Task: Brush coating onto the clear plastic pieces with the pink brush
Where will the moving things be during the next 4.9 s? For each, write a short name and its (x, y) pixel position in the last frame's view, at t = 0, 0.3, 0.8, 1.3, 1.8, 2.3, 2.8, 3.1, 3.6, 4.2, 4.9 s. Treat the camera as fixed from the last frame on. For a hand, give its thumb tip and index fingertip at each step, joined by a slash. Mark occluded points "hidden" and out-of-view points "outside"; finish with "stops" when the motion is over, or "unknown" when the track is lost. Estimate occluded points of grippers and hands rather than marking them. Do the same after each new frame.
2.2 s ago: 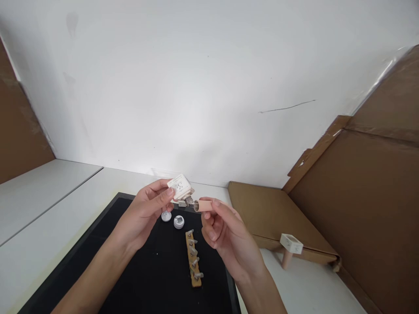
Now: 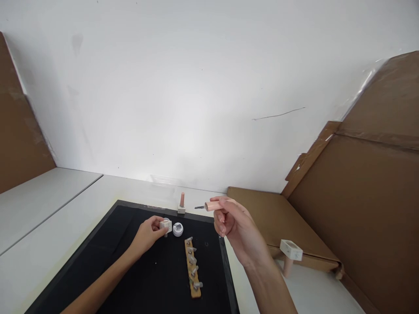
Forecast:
pink-handled polish brush: (213, 206) (213, 206) (213, 206) (212, 206) (211, 207) (211, 207) (211, 207) (211, 207) (211, 207) (222, 210) (233, 208)
clear nail tip on small metal stand: (199, 285) (199, 285) (199, 285) (199, 285) (199, 285) (199, 285) (199, 285) (199, 285) (199, 285) (202, 291) (205, 264)
left hand: (169, 227)/(165, 223) (167, 226)/(164, 221) (169, 227)/(165, 222) (166, 225)/(165, 223) (165, 231)/(164, 223) (165, 225)/(164, 221) (166, 229)/(166, 223) (166, 224)/(166, 220) (162, 222)/(165, 219) (195, 300)/(198, 294) (200, 261)/(207, 266)
right hand: (217, 197)/(212, 201) (217, 198)/(211, 201) (217, 198)/(211, 201) (216, 198)/(211, 201) (214, 197)/(210, 201) (214, 198)/(209, 202) (215, 198)/(209, 202) (215, 198)/(210, 202) (216, 197)/(210, 202) (226, 201)/(220, 204) (237, 199)/(228, 204)

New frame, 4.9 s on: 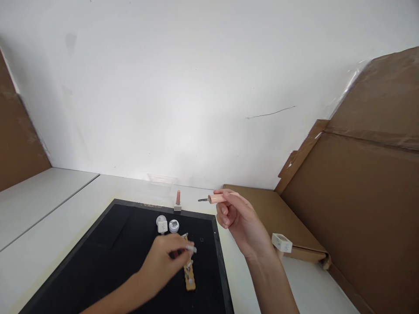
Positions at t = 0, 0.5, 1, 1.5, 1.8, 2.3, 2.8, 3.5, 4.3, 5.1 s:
pink-handled polish brush: (217, 198) (217, 204) (208, 212) (208, 216) (205, 215) (206, 213) (204, 219) (204, 218) (203, 216) (202, 219)
clear nail tip on small metal stand: (191, 249) (172, 195) (164, 183) (166, 182) (166, 181) (165, 179) (166, 180) (167, 183) (166, 181) (164, 180)
left hand: (190, 250)/(197, 254) (189, 214)/(192, 218) (182, 209)/(183, 219) (177, 208)/(185, 214) (177, 207)/(183, 211) (175, 206)/(182, 213) (175, 207)/(180, 214) (175, 209)/(181, 216) (176, 202)/(180, 206) (177, 203)/(182, 207)
right hand: (221, 189)/(214, 194) (217, 199)/(208, 198) (203, 215)/(194, 205) (207, 218)/(195, 212) (203, 217)/(191, 209) (204, 216)/(194, 208) (204, 219)/(190, 217) (204, 219)/(190, 215) (202, 213)/(190, 210) (200, 214)/(189, 213)

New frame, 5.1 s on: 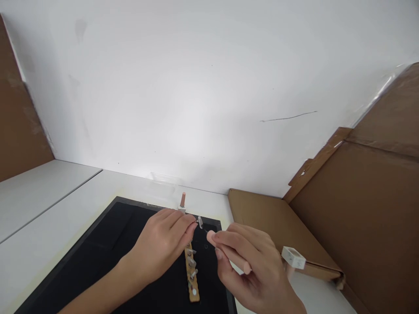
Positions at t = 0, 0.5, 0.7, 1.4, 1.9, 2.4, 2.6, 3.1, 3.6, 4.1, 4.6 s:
pink-handled polish brush: (226, 249) (223, 245) (222, 244) (222, 243) (220, 247) (226, 252) (221, 251) (232, 256) (228, 258) (227, 253) (231, 260)
left hand: (192, 221)/(197, 225) (191, 219)/(193, 222) (190, 216)/(190, 219) (190, 216)/(194, 222) (194, 221)/(199, 227) (192, 224)/(198, 230) (191, 224)/(196, 230) (191, 226)/(197, 230) (193, 226)/(200, 230) (190, 228)/(196, 235) (188, 222)/(194, 227)
right hand: (222, 241)/(210, 240) (221, 239)/(208, 239) (221, 238)/(207, 237) (218, 238)/(204, 226) (218, 242)/(203, 231) (223, 246)/(208, 235) (220, 245)/(203, 237) (228, 249)/(212, 241) (226, 248)/(211, 249) (224, 249)/(208, 242) (227, 250)/(215, 258)

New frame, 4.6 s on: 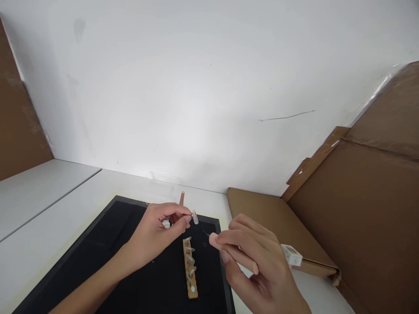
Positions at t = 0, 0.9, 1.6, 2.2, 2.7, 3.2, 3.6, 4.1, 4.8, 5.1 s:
pink-handled polish brush: (230, 251) (231, 246) (226, 251) (242, 254) (244, 251) (235, 255) (234, 250) (233, 255) (234, 257) (247, 256)
clear nail tip on small metal stand: (194, 217) (195, 217) (195, 216) (210, 232) (205, 225) (203, 224) (203, 225) (203, 224) (203, 225) (199, 220)
left hand: (188, 217)/(194, 222) (188, 215)/(194, 219) (188, 214)/(195, 219) (200, 228)/(209, 236) (195, 223)/(203, 228) (194, 222)/(201, 229) (193, 222)/(200, 226) (193, 222)/(200, 226) (195, 224)/(200, 224) (192, 223)/(196, 223)
right hand: (226, 243)/(215, 249) (227, 238)/(216, 233) (226, 245)/(206, 236) (237, 247)/(220, 246) (239, 246)/(220, 236) (234, 252)/(216, 248) (231, 248)/(213, 239) (233, 257)/(213, 252) (235, 254)/(216, 253) (241, 251)/(224, 243)

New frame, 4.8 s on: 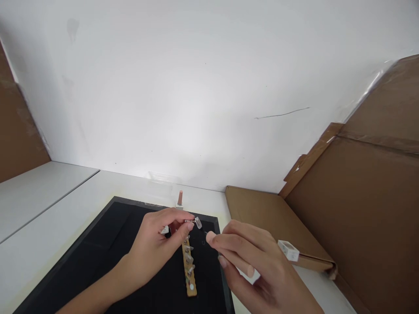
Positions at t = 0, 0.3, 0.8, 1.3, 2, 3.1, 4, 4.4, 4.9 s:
pink-handled polish brush: (227, 253) (240, 252) (224, 249) (225, 254) (229, 257) (230, 247) (228, 251) (226, 259) (232, 269)
clear nail tip on small metal stand: (198, 222) (194, 218) (196, 222) (195, 216) (193, 214) (193, 216) (193, 214) stops
left hand: (189, 221)/(195, 221) (187, 221)/(191, 220) (197, 228)/(196, 229) (194, 223)/(194, 224) (189, 218)/(191, 220) (188, 222)/(189, 221) (189, 219)/(190, 218) (186, 217)/(189, 218) (182, 215)/(187, 216)
right hand: (229, 250)/(209, 249) (235, 247)/(217, 239) (225, 247)/(204, 240) (226, 249)/(206, 243) (228, 250)/(208, 249) (225, 244)/(208, 235) (225, 248)/(204, 239) (226, 252)/(206, 244) (229, 263)/(208, 248)

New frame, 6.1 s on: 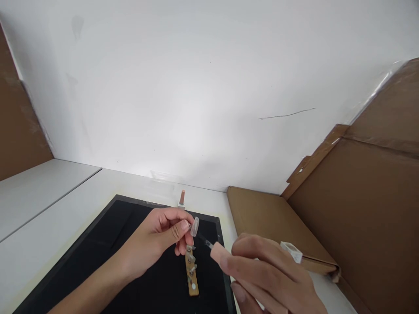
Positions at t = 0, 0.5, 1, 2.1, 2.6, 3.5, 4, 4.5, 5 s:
pink-handled polish brush: (238, 276) (231, 270) (224, 265) (241, 238) (235, 237) (236, 245) (241, 242) (241, 250) (239, 267)
clear nail tip on small metal stand: (194, 227) (195, 234) (193, 237) (197, 242) (198, 244) (202, 250) (205, 253) stops
left hand: (198, 219)/(195, 234) (199, 226)/(198, 239) (201, 229)/(197, 244) (206, 234)/(201, 246) (207, 235)/(200, 247) (202, 240)/(203, 251) (193, 239)/(202, 251) stops

